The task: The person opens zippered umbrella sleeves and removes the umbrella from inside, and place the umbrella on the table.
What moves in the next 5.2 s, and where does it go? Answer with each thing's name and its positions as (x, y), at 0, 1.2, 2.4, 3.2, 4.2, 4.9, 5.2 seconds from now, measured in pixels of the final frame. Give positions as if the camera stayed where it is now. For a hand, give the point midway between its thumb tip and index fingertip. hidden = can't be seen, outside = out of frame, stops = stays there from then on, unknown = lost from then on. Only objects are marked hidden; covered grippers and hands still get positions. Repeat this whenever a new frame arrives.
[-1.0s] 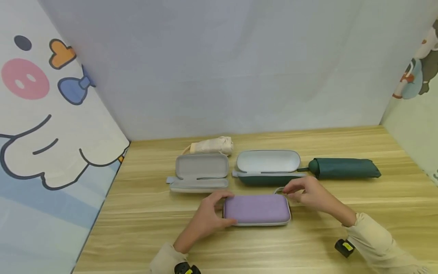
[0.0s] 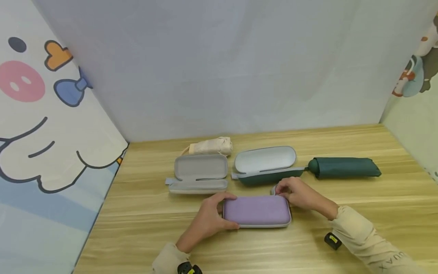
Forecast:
right hand: (272, 191) (281, 195) (284, 201) (285, 205) (288, 213) (287, 220) (287, 221)

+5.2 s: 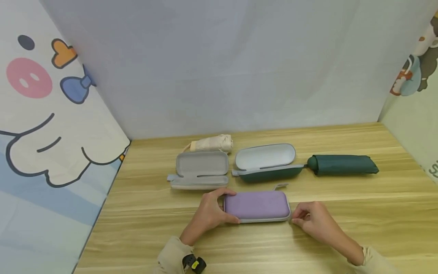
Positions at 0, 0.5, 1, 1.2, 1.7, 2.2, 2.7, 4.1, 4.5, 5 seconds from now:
left hand: (235, 203) (236, 205) (235, 209) (236, 210) (237, 213) (237, 215) (237, 218) (239, 223) stops
right hand: (286, 216) (285, 216) (283, 217) (281, 217) (278, 219) (278, 217) (278, 217) (273, 218) (271, 219) (268, 219)

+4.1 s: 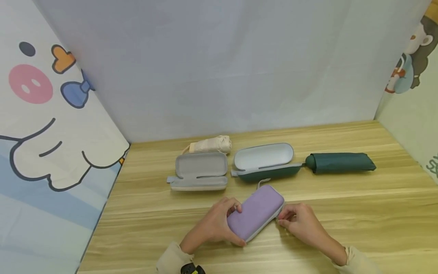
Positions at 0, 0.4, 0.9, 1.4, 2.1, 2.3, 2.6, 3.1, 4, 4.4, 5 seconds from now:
right hand: (273, 217) (271, 218) (268, 218) (267, 220) (266, 222) (264, 224) (263, 225) (263, 225) (258, 230) (257, 233) (255, 235)

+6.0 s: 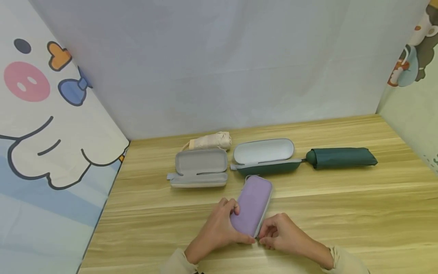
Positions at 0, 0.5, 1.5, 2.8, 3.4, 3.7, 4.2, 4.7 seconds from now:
purple zippered umbrella case: (251, 207) (252, 208) (252, 210) (255, 212) (258, 213) (260, 214) (263, 214) (265, 212)
left hand: (241, 223) (243, 224) (244, 225) (250, 203) (249, 206) (250, 205) (243, 197) (244, 197)
right hand: (255, 237) (256, 239) (259, 240) (271, 236) (279, 230) (282, 227) (286, 219) (290, 210)

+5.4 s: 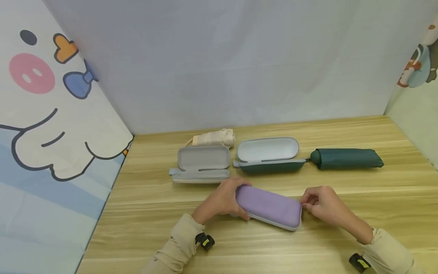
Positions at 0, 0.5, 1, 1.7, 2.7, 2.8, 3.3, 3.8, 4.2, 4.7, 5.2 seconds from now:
purple zippered umbrella case: (268, 207) (269, 206) (268, 203) (270, 199) stops
right hand: (296, 201) (297, 200) (297, 199) (299, 199) (298, 203) (299, 204) (295, 206) (292, 209) (286, 211) (280, 212) (272, 212)

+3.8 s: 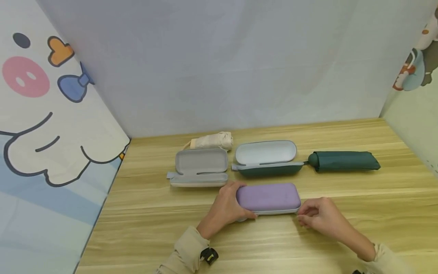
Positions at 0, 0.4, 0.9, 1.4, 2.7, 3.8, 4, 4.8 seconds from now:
purple zippered umbrella case: (268, 199) (268, 199) (268, 199) (268, 199) (268, 194) (272, 205) (271, 210) (269, 212)
left hand: (248, 196) (248, 196) (248, 196) (247, 197) (247, 192) (248, 208) (245, 219) (240, 218)
right hand: (290, 212) (285, 214) (278, 215) (271, 216) (258, 210) (282, 190) (279, 193) (278, 194)

